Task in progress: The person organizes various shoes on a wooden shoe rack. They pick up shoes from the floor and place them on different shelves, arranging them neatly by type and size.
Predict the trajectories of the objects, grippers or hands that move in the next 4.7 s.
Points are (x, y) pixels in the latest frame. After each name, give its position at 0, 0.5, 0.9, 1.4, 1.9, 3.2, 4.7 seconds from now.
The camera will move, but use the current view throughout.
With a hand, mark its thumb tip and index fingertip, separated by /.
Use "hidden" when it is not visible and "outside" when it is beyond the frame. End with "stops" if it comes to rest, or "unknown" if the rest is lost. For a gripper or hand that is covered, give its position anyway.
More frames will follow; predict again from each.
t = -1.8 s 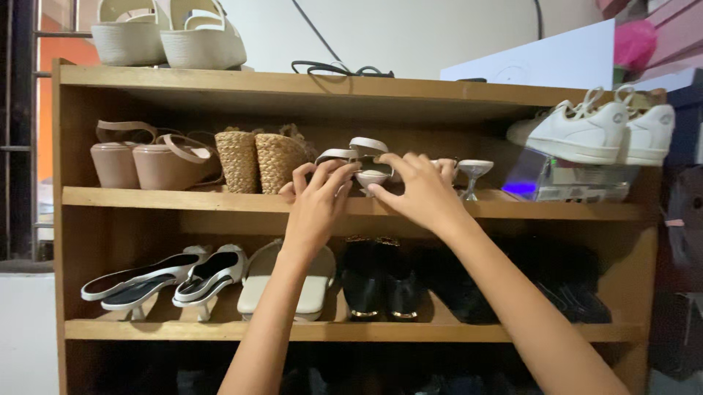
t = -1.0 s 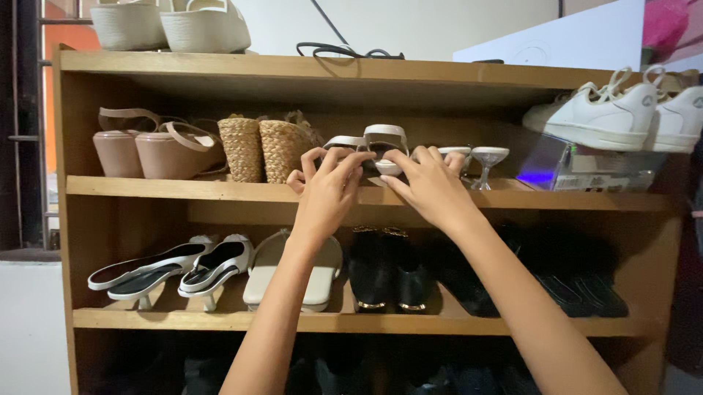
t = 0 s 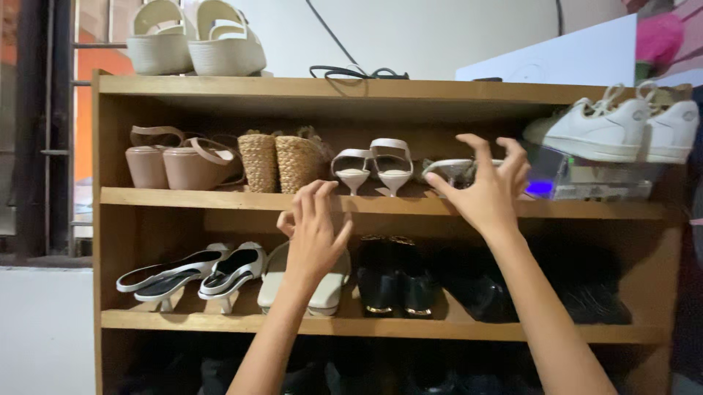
left hand: (353, 222)/(336, 183) (359, 218)/(347, 189) (349, 226)/(344, 196) (284, 198)/(263, 166) (277, 182)/(260, 160) (162, 179)/(148, 155) (392, 357)/(395, 313)
right hand: (431, 182)/(462, 142) (445, 177)/(457, 159) (446, 198)/(473, 175) (370, 214)/(375, 203) (360, 214)/(367, 201) (250, 214)/(255, 182) (449, 350)/(460, 333)

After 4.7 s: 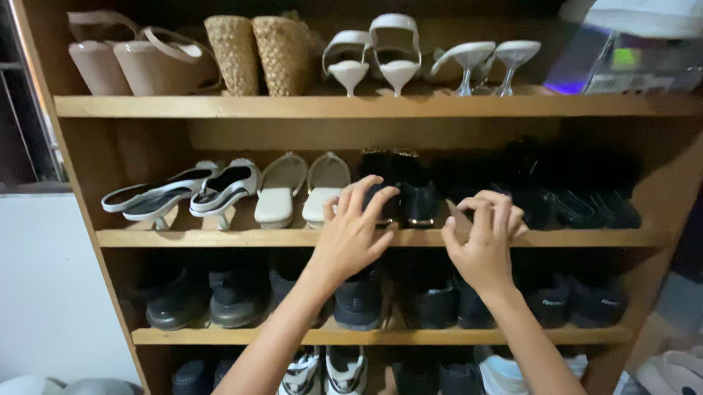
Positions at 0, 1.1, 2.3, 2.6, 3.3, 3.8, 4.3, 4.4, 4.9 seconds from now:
left hand: (391, 233)/(392, 191) (410, 356)/(407, 338) (369, 314)/(342, 291) (365, 313)/(337, 289) (431, 326)/(420, 290) (428, 329)/(418, 295) stops
right hand: (450, 222)/(462, 204) (441, 353)/(444, 342) (430, 330)/(499, 307) (417, 328)/(489, 303) (444, 327)/(478, 296) (514, 332)/(545, 307) (514, 322)/(562, 289) (513, 320)/(561, 295) (519, 324)/(561, 311)

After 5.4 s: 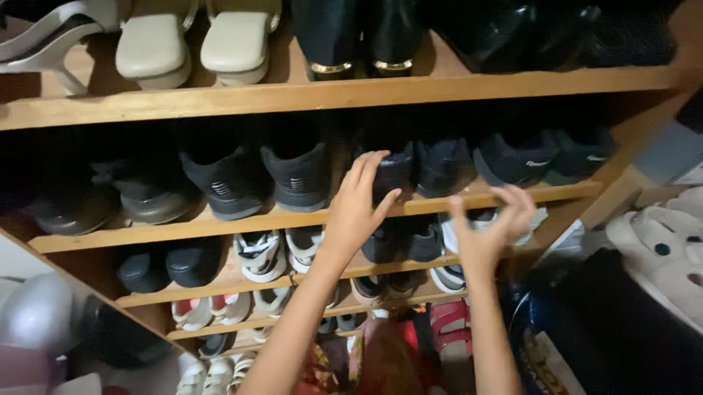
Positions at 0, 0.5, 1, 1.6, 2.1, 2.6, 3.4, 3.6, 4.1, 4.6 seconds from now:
left hand: (397, 190)/(383, 151) (396, 198)/(383, 150) (265, 212)/(194, 185) (213, 210)/(169, 187) (159, 194)/(7, 218) (262, 267)/(201, 265) (262, 270)/(232, 250) (260, 270)/(232, 249) (258, 274)/(229, 252) (324, 279)/(313, 264)
right hand: (457, 200)/(492, 192) (429, 194)/(448, 192) (282, 204)/(299, 197) (302, 215)/(315, 212) (324, 243)/(334, 240) (304, 282)/(330, 242) (287, 271)/(303, 248) (287, 268)/(304, 247) (287, 263)/(303, 239) (393, 262)/(421, 242)

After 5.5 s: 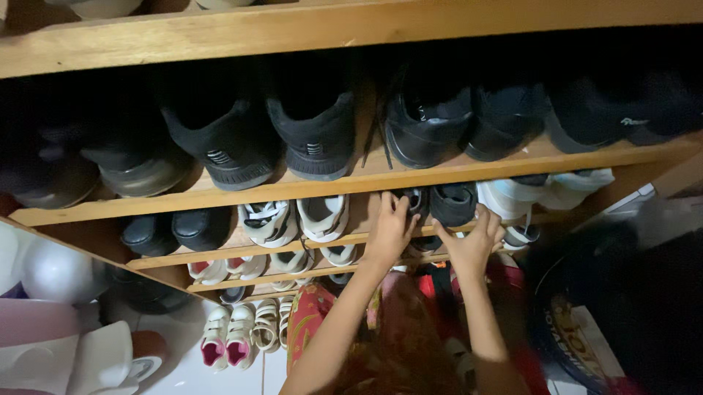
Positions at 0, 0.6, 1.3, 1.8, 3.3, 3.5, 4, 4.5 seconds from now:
black and white sneaker: (267, 223) (267, 223) (267, 223) (267, 223) (257, 234) (248, 258) (188, 359) outside
black and white sneaker: (323, 217) (323, 217) (323, 217) (323, 217) (323, 238) (315, 260) (263, 352) (203, 374)
pair of small dark gray sneakers: (435, 204) (432, 205) (428, 209) (438, 208) (412, 204) (397, 207) (358, 218) (283, 218)
left hand: (416, 216)/(408, 201) (417, 223)/(407, 202) (413, 229)/(404, 202) (333, 250)/(303, 225) (314, 275)/(302, 238) (303, 318)/(294, 285) outside outside
right hand: (435, 223)/(475, 205) (431, 219)/(467, 199) (426, 224)/(465, 194) (411, 233)/(436, 214) (392, 218)/(411, 203) (374, 221)/(395, 208) (336, 240)/(356, 225) (256, 244)/(273, 224)

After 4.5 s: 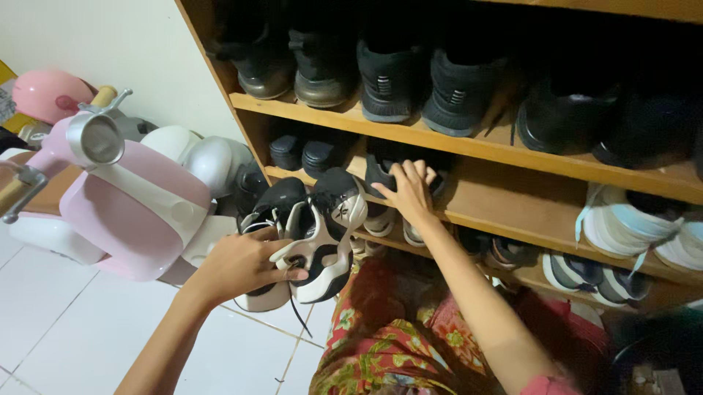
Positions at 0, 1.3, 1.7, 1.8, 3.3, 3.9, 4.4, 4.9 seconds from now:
black and white sneaker: (270, 236) (487, 243) (481, 225) (497, 221) (525, 222) (519, 209) stops
black and white sneaker: (326, 237) (560, 308) (550, 255) (571, 248) (587, 220) (591, 217) (582, 219) (582, 219)
pair of small dark gray sneakers: (403, 173) (423, 182) stops
left hand: (303, 278)/(296, 248) (518, 359)/(532, 324) (526, 302)/(529, 279) (553, 291)/(555, 270) (532, 270)/(528, 234) (510, 234)/(513, 204) (517, 234)/(510, 188) (514, 230)/(495, 185)
right hand: (374, 187)/(392, 176) (622, 244)/(628, 267) (612, 262)/(612, 278) (604, 261)/(604, 265) (558, 241)/(601, 217) (562, 229)/(613, 214) (549, 292)/(593, 290) (546, 316)/(573, 312)

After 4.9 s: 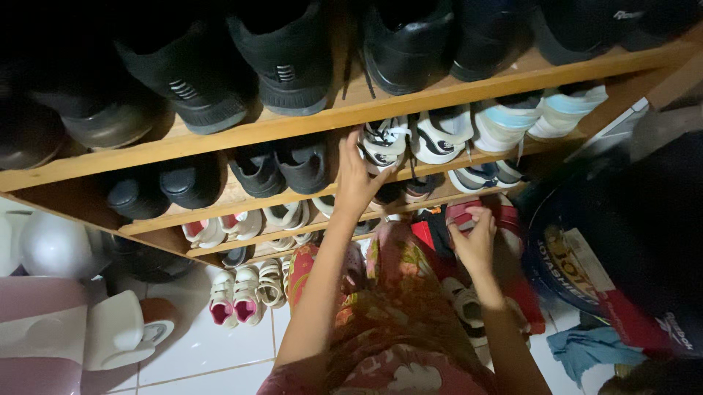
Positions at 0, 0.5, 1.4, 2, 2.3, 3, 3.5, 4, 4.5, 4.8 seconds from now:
left hand: (393, 167)/(357, 129) (376, 229)/(361, 208) (297, 174)/(267, 153) (305, 166)/(274, 147) (305, 173)/(273, 151) (377, 196)/(364, 164) (382, 177)/(363, 139) (382, 174)/(360, 135) (306, 207)/(282, 186) (268, 197)/(227, 174)
right hand: (451, 224)/(468, 211) (461, 209)/(481, 197) (387, 174)/(423, 143) (391, 180)/(431, 158) (423, 190)/(470, 175) (393, 186)/(461, 163) (440, 175)/(471, 159) (431, 168)/(469, 149) (408, 192)/(439, 186) (354, 202)/(365, 197)

